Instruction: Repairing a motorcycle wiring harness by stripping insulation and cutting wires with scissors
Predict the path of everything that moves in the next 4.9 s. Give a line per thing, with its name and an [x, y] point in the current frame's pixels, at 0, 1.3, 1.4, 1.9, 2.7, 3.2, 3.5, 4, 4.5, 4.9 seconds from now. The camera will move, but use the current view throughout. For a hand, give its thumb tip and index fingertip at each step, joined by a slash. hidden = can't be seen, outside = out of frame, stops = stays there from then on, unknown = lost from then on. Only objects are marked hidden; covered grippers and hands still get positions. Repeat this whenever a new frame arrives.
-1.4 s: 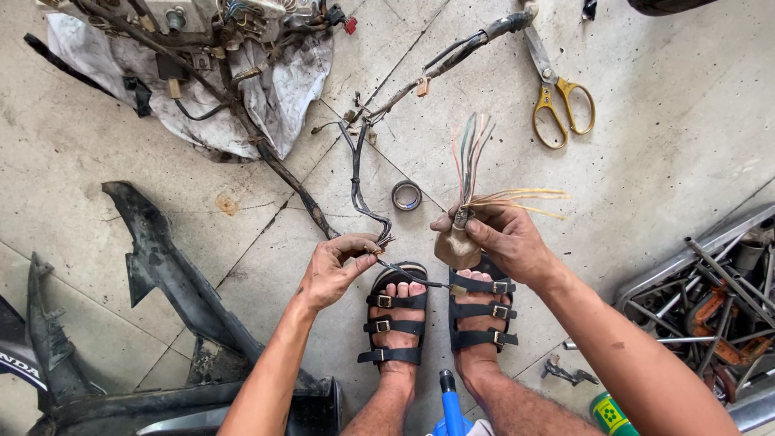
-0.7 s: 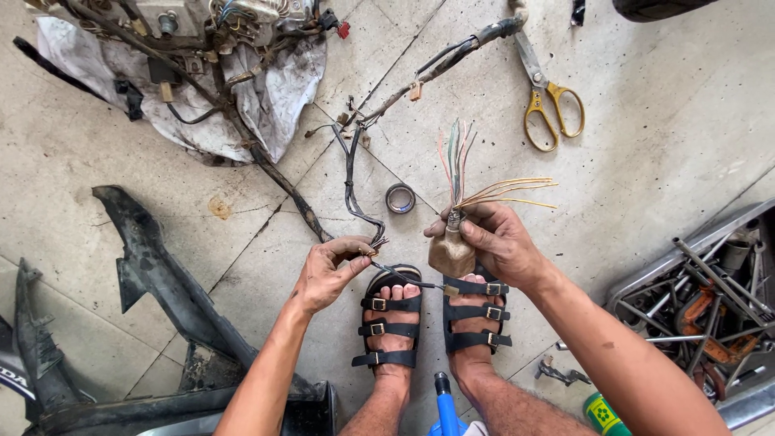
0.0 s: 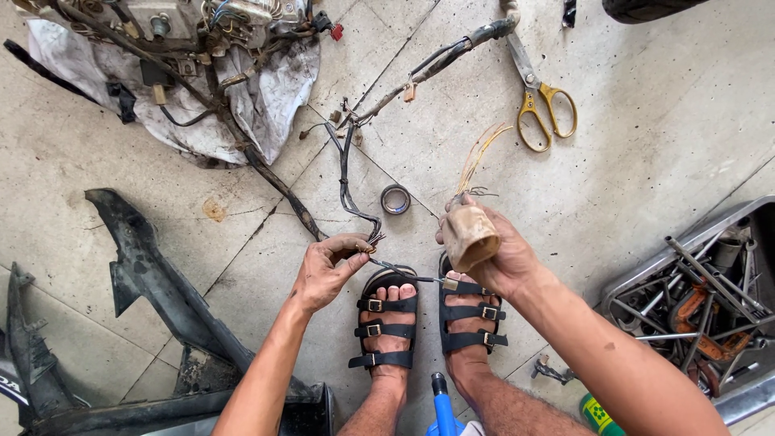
motorcycle wiring harness: [322, 237] [312, 228] stops
connector with tan rubber boot and colored wires: [467, 233] [448, 242] [445, 242] [387, 242] [398, 268] [401, 279] [424, 305] [422, 340] [407, 290] [410, 304]
left hand: [370, 255]/[370, 249] [361, 247]/[357, 229] [375, 267]/[366, 246] [393, 258]/[377, 227] [415, 291]/[403, 246] [422, 299]/[412, 264] [440, 331]/[437, 277] [466, 352]/[444, 332] [430, 289]/[419, 265] [427, 299]/[395, 297]
right hand: [476, 201]/[458, 209] [463, 210]/[462, 211] [462, 210]/[461, 209] [415, 295]/[411, 285] [443, 271]/[440, 263] [433, 282]/[427, 284] [441, 302]/[424, 288] [429, 344]/[422, 330] [438, 304]/[433, 268] [416, 316]/[408, 284]

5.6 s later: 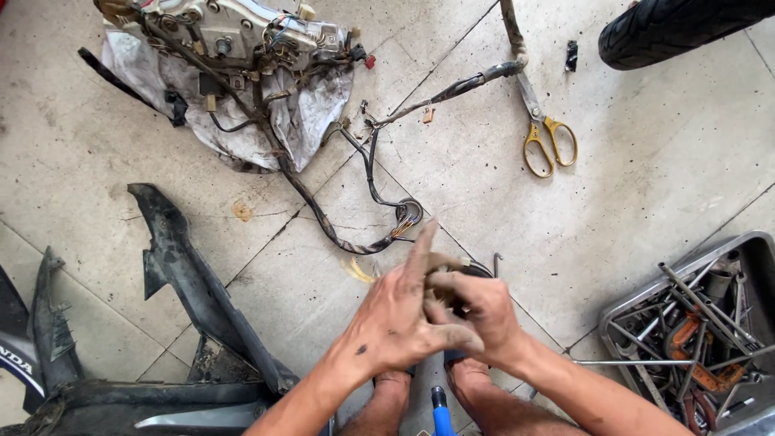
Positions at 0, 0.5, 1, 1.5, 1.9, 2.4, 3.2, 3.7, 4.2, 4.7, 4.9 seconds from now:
connector with tan rubber boot and colored wires: [438, 294] [433, 311] [435, 321] [423, 320] [420, 329] [418, 345] [406, 355] [404, 357] [401, 356] [401, 348] [400, 343]
left hand: [482, 339]/[430, 210] [444, 345]/[449, 268] [447, 350]/[416, 346] [415, 310]/[425, 302] [416, 328]/[426, 315] [436, 352]/[411, 348] [395, 371]/[393, 365] [385, 364]/[387, 349] [385, 371]/[388, 367] [420, 346]/[432, 358] [422, 341]/[421, 349]
right hand: [424, 309]/[425, 287] [437, 310]/[427, 298] [457, 307]/[444, 299] [455, 317]/[464, 251] [448, 342]/[460, 340] [459, 354]/[470, 356] [462, 377]/[457, 375] [464, 375]/[476, 382] [451, 376]/[452, 374] [443, 371]/[452, 359] [441, 368]/[455, 360]

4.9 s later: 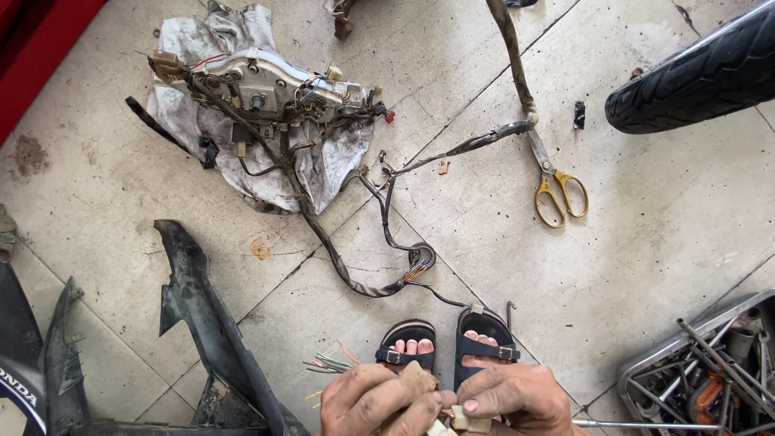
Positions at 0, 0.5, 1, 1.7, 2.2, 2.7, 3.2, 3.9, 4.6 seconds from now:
connector with tan rubber boot and colored wires: [420, 394] [415, 412] [420, 409] [421, 398] [432, 384] [428, 380] [434, 354] [436, 353] [444, 341]
left hand: [443, 392]/[442, 401] [405, 421]/[397, 426] [411, 420]/[409, 420] [439, 405]/[436, 419] [426, 393]/[441, 378] [415, 367]/[434, 365] [424, 363]/[434, 348] [422, 361]/[437, 346] [440, 371]/[437, 319]
right hand: [460, 422]/[475, 415] outside outside/[465, 424] [457, 431]/[465, 413] [468, 370]/[462, 361] [470, 356]/[457, 350] [441, 370]/[441, 334] [468, 356]/[456, 338] [461, 339]/[455, 323]

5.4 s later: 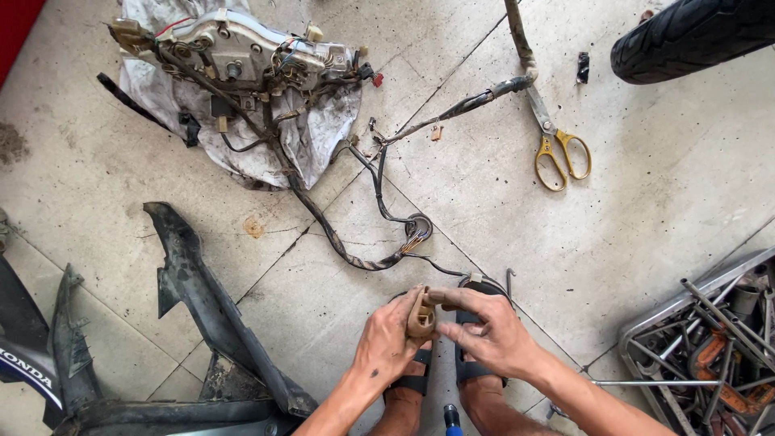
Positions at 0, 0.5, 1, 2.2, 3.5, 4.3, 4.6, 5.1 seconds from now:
motorcycle wiring harness: [338, 245] [338, 245] [338, 245] [343, 248] [357, 237] stops
connector with tan rubber boot and colored wires: [420, 319] [475, 277] [502, 242] [499, 207] [469, 218] stops
left hand: [433, 334]/[424, 284] [383, 311]/[397, 281] [422, 253]/[405, 227] [407, 266]/[398, 274] [397, 252]/[392, 245] [392, 245]/[399, 242] stops
right hand: [439, 331]/[429, 294] [484, 274]/[479, 255] [521, 236]/[516, 228] [455, 214]/[447, 207] [397, 250]/[395, 236] [416, 243]/[410, 249] [417, 252]/[410, 258] [404, 256]/[399, 238]

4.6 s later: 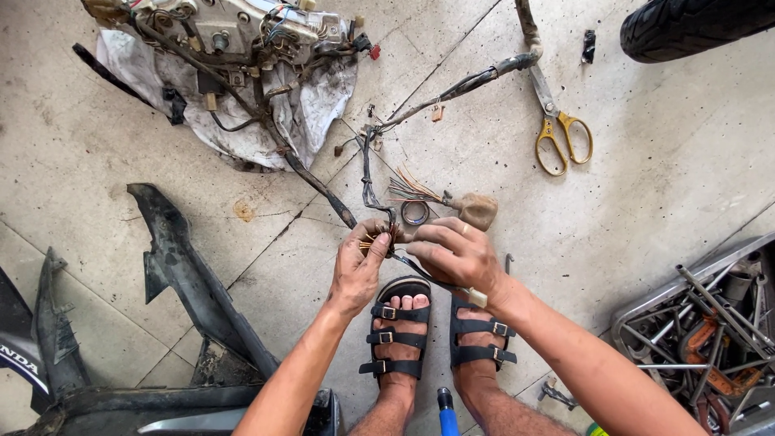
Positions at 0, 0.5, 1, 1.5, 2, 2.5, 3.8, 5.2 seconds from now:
motorcycle wiring harness: [354, 225] [356, 223] [356, 223] [354, 221] [344, 222] [349, 236] [348, 231] [396, 307]
yellow-handled scissors: [553, 117] [553, 117] [553, 117] [553, 117] [553, 117] [553, 117] [429, 269] [462, 306]
left hand: [386, 233]/[392, 230] [390, 234]/[395, 234] [388, 235]/[394, 234] [387, 232]/[390, 228] [398, 258]/[368, 225] [402, 256]/[395, 240] [397, 267]/[393, 260] [402, 254]/[400, 249]
right hand: [416, 243]/[408, 249] [401, 247]/[396, 228] [412, 236]/[410, 235] [414, 230]/[409, 217] [411, 245]/[411, 233] [414, 245]/[412, 238] [431, 269]/[421, 236] [479, 308]/[456, 255]

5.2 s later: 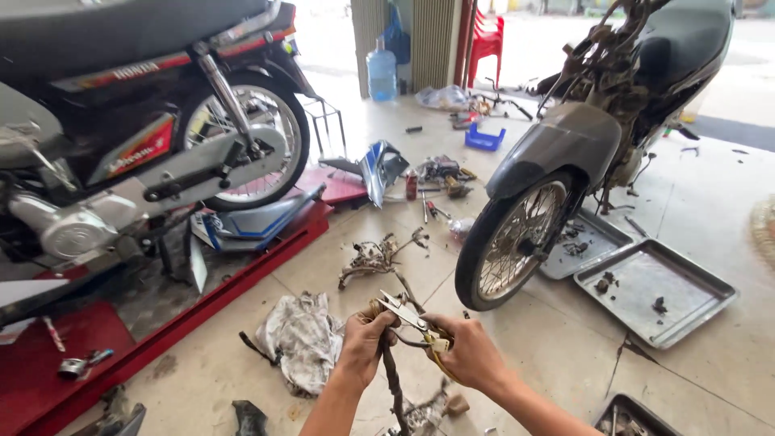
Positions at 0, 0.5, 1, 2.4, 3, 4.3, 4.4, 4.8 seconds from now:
motorcycle wiring harness: [390, 363] [406, 347] [419, 340] [412, 322] [410, 318] [411, 334] stops
yellow-handled scissors: [424, 327] [454, 311] [464, 298] [465, 290] [461, 286] [472, 314] [472, 314] [483, 319]
left hand: [393, 315]/[392, 314] [417, 307]/[414, 303] [422, 301]/[426, 296] [431, 304]/[436, 296] [429, 293]/[431, 283] [433, 323]/[428, 318] [433, 325]/[429, 318] [430, 334]/[430, 322]
right hand: [438, 348]/[423, 316] [469, 327]/[445, 283] [478, 306]/[458, 264] [470, 301]/[455, 260] [480, 301]/[453, 255] [465, 342]/[439, 309] [472, 343]/[438, 308] [493, 350]/[450, 323]

